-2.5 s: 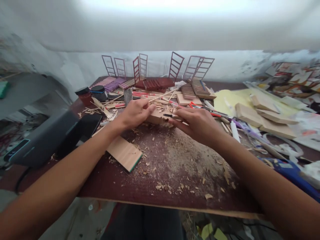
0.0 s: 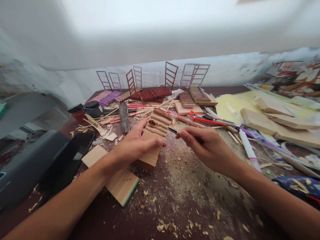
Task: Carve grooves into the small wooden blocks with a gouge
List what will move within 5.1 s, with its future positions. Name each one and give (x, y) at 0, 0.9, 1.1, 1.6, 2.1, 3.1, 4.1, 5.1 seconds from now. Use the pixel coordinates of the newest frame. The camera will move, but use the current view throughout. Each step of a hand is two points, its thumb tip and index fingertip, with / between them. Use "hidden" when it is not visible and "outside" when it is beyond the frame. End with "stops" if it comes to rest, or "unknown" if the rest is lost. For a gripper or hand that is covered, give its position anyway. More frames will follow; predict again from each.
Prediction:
wood carving gouge: (182, 135) (185, 133) (181, 136) (183, 133) (188, 126) (184, 133) (181, 135) (181, 140)
left hand: (168, 140)/(162, 125) (174, 138)/(164, 123) (176, 141)/(165, 122) (174, 141)/(167, 124) (173, 143)/(168, 126) (169, 143)/(166, 125) (167, 138)/(162, 121) (153, 129)/(160, 137)
right hand: (181, 132)/(187, 146) (180, 134)/(188, 148) (178, 134)/(187, 148) (181, 132)/(188, 145) (185, 125)/(188, 137) (180, 131)/(183, 143) (177, 134)/(180, 147) (178, 138)/(187, 151)

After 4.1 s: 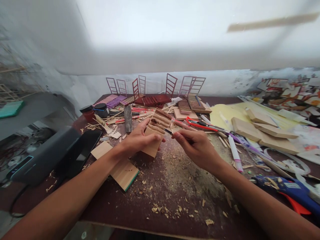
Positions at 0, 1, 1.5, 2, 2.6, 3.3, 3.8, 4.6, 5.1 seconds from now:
small grooved wooden block: (155, 133) (152, 139) (159, 131) (162, 131) (161, 128) (169, 135) (162, 136) (160, 127) (162, 127)
wood carving gouge: (176, 135) (176, 139) (178, 136) (177, 137) (183, 134) (197, 128) (192, 131) (177, 137) (178, 137)
left hand: (164, 137)/(161, 124) (153, 129)/(159, 137) (159, 127)/(164, 121) (165, 136)/(161, 121) (165, 134)/(162, 122) (162, 130)/(163, 124) (160, 137)/(156, 130) (161, 132)/(157, 121) (165, 135)/(162, 120)
right hand: (173, 134)/(175, 146) (173, 137)/(180, 149) (175, 134)/(177, 146) (175, 134)/(176, 146) (170, 141)/(172, 136) (188, 125)/(181, 118) (182, 129)/(174, 122) (173, 135)/(178, 148) (175, 135)/(178, 147)

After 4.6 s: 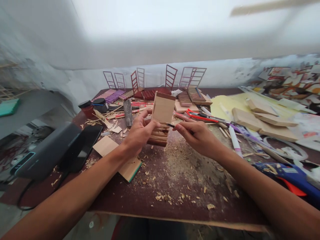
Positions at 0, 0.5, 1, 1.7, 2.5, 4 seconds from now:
wood carving gouge: (179, 128) (179, 129) (179, 129) (183, 126) (178, 136) (178, 135)
left hand: (162, 124)/(158, 113) (167, 127)/(163, 113) (169, 129)/(166, 116) (160, 128)/(160, 115) (158, 129)/(156, 112) (161, 131)/(160, 113)
right hand: (175, 127)/(179, 139) (177, 126)/(180, 139) (176, 127)/(184, 138) (179, 123)/(177, 133) (173, 135)/(186, 144) (173, 133)/(188, 142)

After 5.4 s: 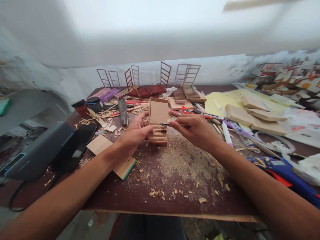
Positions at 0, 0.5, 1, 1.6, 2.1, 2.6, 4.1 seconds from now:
small grooved wooden block: (158, 121) (158, 122) (156, 120) (154, 119) (153, 118) (152, 118) (156, 119)
wood carving gouge: (174, 125) (174, 125) (174, 125) (171, 130) (171, 132) (175, 129) (174, 125)
left hand: (157, 132)/(158, 114) (156, 132)/(157, 115) (154, 129)/(155, 113) (153, 128)/(153, 111) (152, 127)/(152, 110) (151, 125)/(151, 111) (154, 128)/(155, 113)
right hand: (170, 123)/(183, 133) (171, 122)/(182, 133) (170, 123)/(178, 132) (166, 129)/(178, 138) (167, 130)/(180, 139) (169, 127)/(177, 136) (170, 123)/(180, 134)

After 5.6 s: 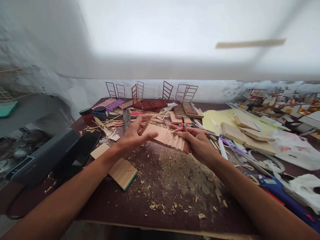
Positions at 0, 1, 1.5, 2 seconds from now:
small grooved wooden block: (165, 137) (165, 156) stops
wood carving gouge: (184, 127) (187, 155) (180, 154) (179, 155)
left hand: (159, 136)/(154, 119) (199, 211)/(185, 198) (201, 198)/(189, 192) (196, 189)/(189, 187)
right hand: (176, 133)/(173, 135) (185, 157)/(193, 162) (191, 155)/(190, 157) (183, 144)/(186, 147)

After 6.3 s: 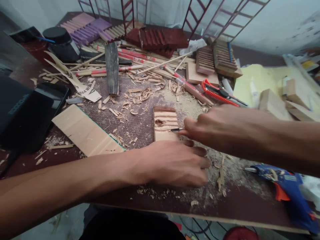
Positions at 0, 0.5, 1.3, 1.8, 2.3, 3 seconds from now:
wood carving gouge: (182, 129) (181, 128) (178, 130) (178, 130) (181, 131) (175, 132)
left hand: (197, 179)/(190, 178) (198, 179)/(189, 178) (198, 178)/(189, 176) (197, 177)/(188, 176) (194, 179)/(188, 175) (192, 174)/(185, 174)
right hand: (195, 130)/(200, 136) (194, 123)/(197, 131) (181, 132)/(200, 140) (181, 131)/(200, 140) (186, 132)/(196, 136) (174, 136)/(195, 146)

